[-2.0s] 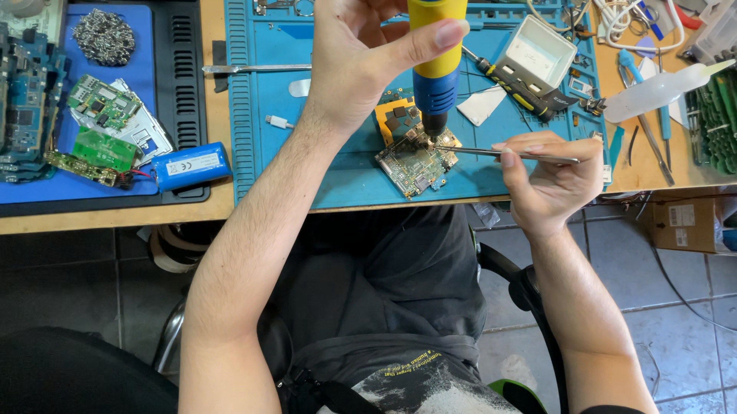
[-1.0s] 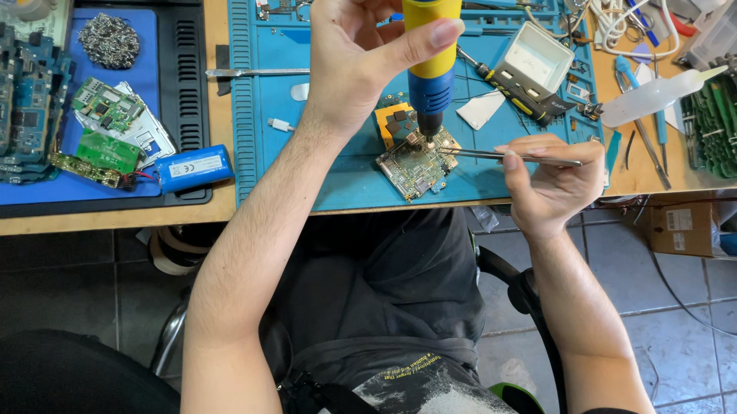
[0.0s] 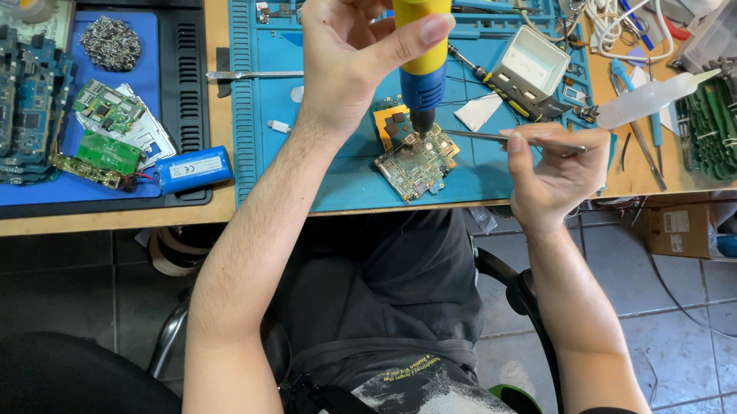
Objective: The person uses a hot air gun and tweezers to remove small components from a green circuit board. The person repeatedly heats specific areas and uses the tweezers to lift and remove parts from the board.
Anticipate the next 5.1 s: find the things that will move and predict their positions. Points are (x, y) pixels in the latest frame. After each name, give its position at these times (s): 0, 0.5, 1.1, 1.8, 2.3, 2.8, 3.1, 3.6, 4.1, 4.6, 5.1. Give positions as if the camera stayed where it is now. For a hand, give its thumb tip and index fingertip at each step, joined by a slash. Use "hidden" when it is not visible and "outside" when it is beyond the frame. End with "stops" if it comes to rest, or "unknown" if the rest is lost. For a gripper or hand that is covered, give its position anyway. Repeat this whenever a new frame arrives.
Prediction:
yellow and blue hot air gun: (423, 53) (410, 41) (431, 59) (427, 55) (429, 57) (413, 44) stops
metal tweezers: (512, 140) (486, 126) (509, 151) (505, 153) (506, 154) (499, 141) (484, 139) (490, 137) (487, 137) (490, 136) (508, 135)
left hand: (437, 33)/outside (432, 11)/outside (444, 40)/outside (440, 35)/outside (444, 36)/outside (429, 22)/outside (429, 15)/outside stops
right hand: (515, 134)/(550, 144) (486, 123)/(519, 127) (510, 144)/(540, 148) (506, 147)/(536, 153) (506, 147)/(536, 154) (499, 140)/(529, 147) (486, 139)/(512, 147) (490, 138)/(518, 145) (488, 137)/(515, 146) (492, 134)/(517, 144) (511, 132)/(544, 137)

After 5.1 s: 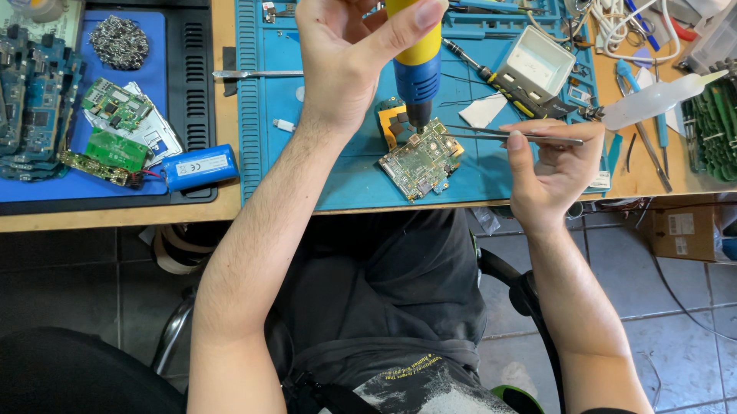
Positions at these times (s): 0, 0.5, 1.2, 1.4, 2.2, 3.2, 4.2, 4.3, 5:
yellow and blue hot air gun: (416, 44) (426, 49) (424, 51) (423, 52) (368, 45) (376, 67) (383, 71) (383, 72) (382, 66)
metal tweezers: (512, 136) (509, 146) (514, 149) (515, 151) (516, 150) (511, 147) (527, 144) (533, 143) (520, 151)
left hand: (433, 16)/outside (441, 26)/outside (437, 22)/outside (437, 21)/outside (371, 15)/outside (380, 50)/outside (389, 56)/(371, 5) (388, 59)/(381, 6) (387, 55)/outside
right hand: (516, 132)/(549, 138) (510, 142)/(541, 147) (518, 143)/(548, 149) (517, 143)/(548, 148) (518, 145)/(550, 147) (519, 144)/(553, 147) (532, 140)/(563, 145) (542, 140)/(569, 144) (535, 148)/(568, 158)

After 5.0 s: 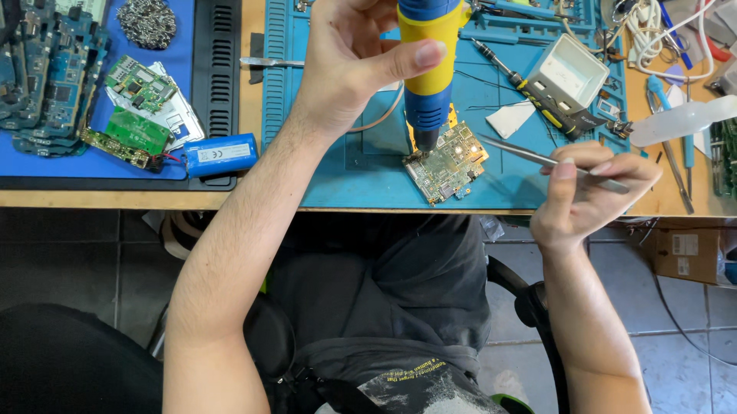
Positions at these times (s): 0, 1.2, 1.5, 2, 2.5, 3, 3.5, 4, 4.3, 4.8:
metal tweezers: (552, 163) (479, 186) stops
right hand: (569, 162)/(602, 174) (497, 202)/(525, 223) stops

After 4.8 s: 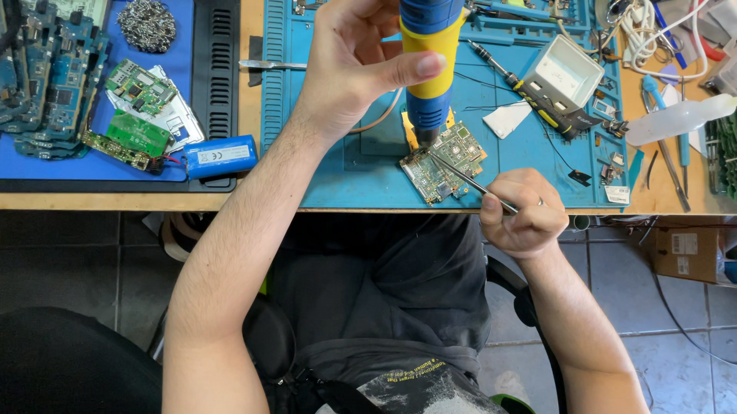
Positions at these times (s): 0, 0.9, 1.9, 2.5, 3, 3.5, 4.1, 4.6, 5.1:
yellow and blue hot air gun: (428, 71) (426, 68) (425, 67) (423, 61) (420, 60) (415, 59) stops
metal tweezers: (476, 185) (476, 184) (476, 183) (480, 167) (480, 167) (482, 181) (461, 195) stops
left hand: (435, 67)/(434, 3) (433, 62)/outside (432, 62)/outside (428, 54)/outside (425, 52)/outside (421, 47)/outside (424, 44)/outside (424, 46)/outside (427, 48)/outside
right hand: (492, 196)/(516, 223) (496, 197)/(520, 222) (494, 196)/(519, 222) (496, 180)/(524, 212) (495, 180)/(522, 210) (502, 192)/(528, 220) (477, 206)/(507, 232) (473, 207)/(502, 233) (473, 206)/(500, 233)

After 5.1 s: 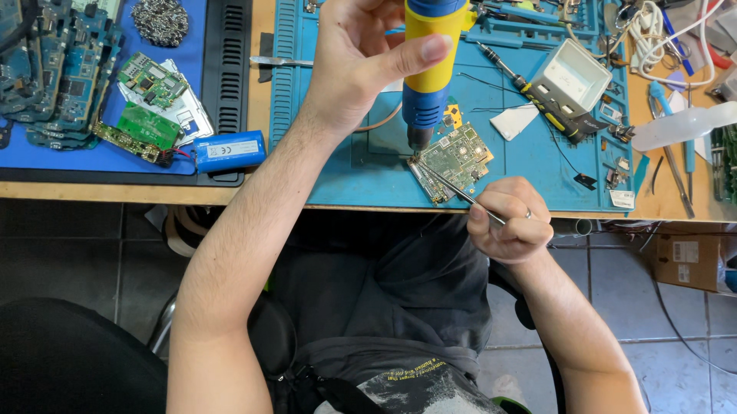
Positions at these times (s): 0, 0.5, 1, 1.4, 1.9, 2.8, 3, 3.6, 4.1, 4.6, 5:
metal tweezers: (464, 195) (463, 195) (464, 196) (464, 196) (465, 195) (465, 195) (465, 195) (465, 195) (465, 195) (489, 179) (489, 157)
right hand: (479, 208)/(506, 234) (479, 207)/(506, 234) (479, 207)/(506, 234) (479, 208)/(507, 235) (480, 207)/(507, 234) (479, 207)/(506, 234) (479, 206)/(505, 232) (479, 207)/(504, 232) (479, 206)/(506, 232) (509, 193)/(536, 217) (505, 170)/(529, 201)

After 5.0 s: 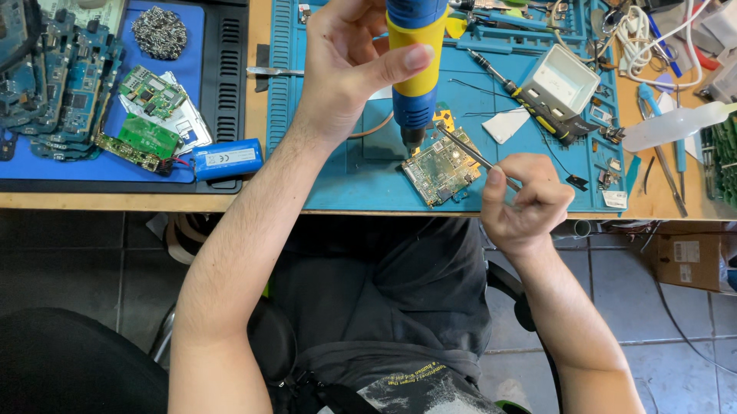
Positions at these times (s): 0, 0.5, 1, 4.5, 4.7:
yellow and blue hot air gun: (415, 68) (416, 67) (416, 67) (429, 52) (432, 53)
metal tweezers: (481, 160) (472, 161) (536, 144) (562, 136) (563, 135)
left hand: (425, 55)/(418, 7) (424, 56)/(419, 5) (420, 55)/(417, 6) (417, 44)/(401, 17) (421, 47)/(406, 16)
right hand: (497, 172)/(521, 202) (487, 169)/(512, 193) (560, 150)/(587, 176) (584, 133)/(613, 153) (584, 134)/(615, 153)

